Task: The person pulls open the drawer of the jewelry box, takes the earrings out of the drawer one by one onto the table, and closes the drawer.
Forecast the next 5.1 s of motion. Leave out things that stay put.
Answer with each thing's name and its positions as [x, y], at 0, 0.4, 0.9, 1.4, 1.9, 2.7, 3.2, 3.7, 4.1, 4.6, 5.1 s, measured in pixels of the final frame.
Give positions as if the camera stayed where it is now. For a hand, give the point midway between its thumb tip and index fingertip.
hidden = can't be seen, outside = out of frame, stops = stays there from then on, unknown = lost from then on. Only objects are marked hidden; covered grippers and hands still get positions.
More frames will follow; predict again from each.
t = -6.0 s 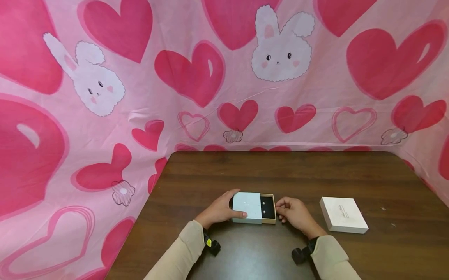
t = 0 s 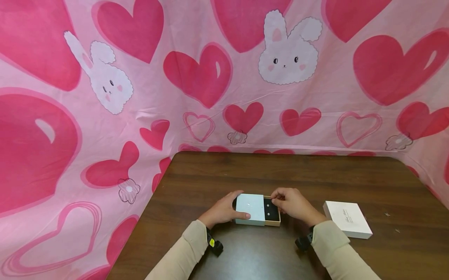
right hand: [272, 202] [271, 202] [269, 203] [268, 203] [268, 206] [267, 209] [266, 209] stops

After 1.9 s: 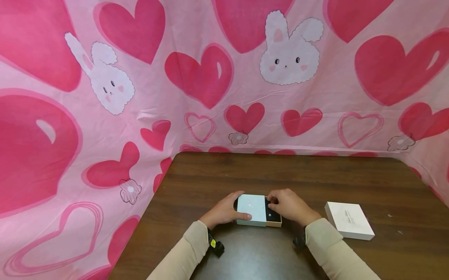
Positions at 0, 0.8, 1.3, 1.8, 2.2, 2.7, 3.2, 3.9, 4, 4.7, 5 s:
small stud earring: [269, 205] [269, 205] [269, 205] [268, 204] [268, 204] [267, 202] [267, 201] [268, 199] [268, 199] [274, 198] [277, 197]
right hand: [269, 207] [268, 210] [268, 209] [268, 210] [268, 206] [267, 207] [267, 207] [269, 204] [270, 203] [275, 201] [278, 200]

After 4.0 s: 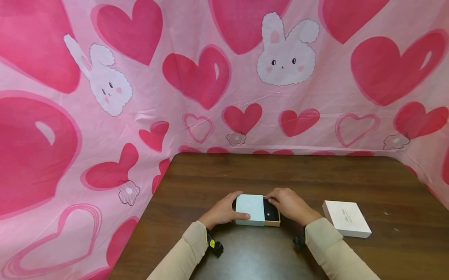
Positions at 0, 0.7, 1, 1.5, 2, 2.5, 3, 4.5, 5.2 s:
small stud earring: [267, 199] [272, 197] [275, 197] [278, 196] [280, 197] [282, 198] [284, 201] [287, 204] [287, 204]
right hand: [268, 203] [274, 201] [276, 200] [279, 200] [281, 201] [283, 201] [286, 203] [289, 206] [289, 206]

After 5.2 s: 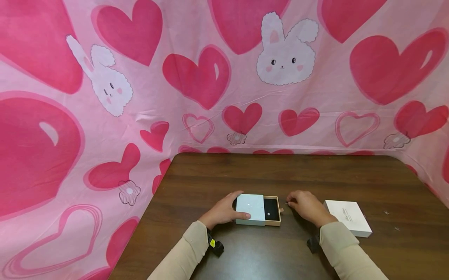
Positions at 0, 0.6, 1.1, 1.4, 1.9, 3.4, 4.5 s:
right hand: [289, 206] [290, 206] [290, 207] [291, 207] [291, 207] [287, 205] [280, 207]

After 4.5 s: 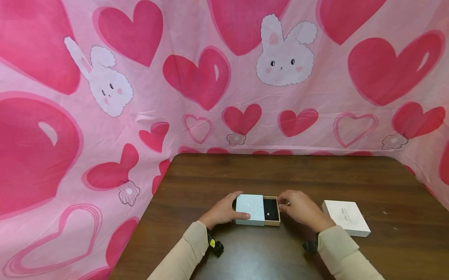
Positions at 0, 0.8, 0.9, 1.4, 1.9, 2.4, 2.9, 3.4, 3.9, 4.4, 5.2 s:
right hand: [279, 208] [274, 211] [273, 211] [271, 213] [268, 214] [268, 216] stops

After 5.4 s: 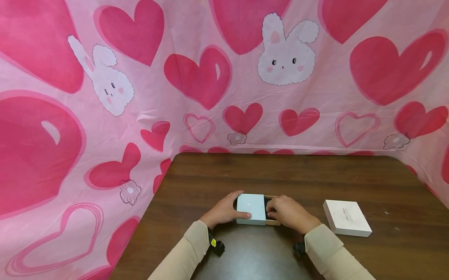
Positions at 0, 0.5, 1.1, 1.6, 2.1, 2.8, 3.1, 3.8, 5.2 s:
small stud earring: [268, 213] [268, 213] [268, 212] [269, 212] [271, 212] [274, 209] [275, 209] [280, 208] [284, 210]
right hand: [269, 218] [269, 218] [270, 217] [271, 217] [273, 217] [276, 214] [278, 213] [281, 213] [287, 214]

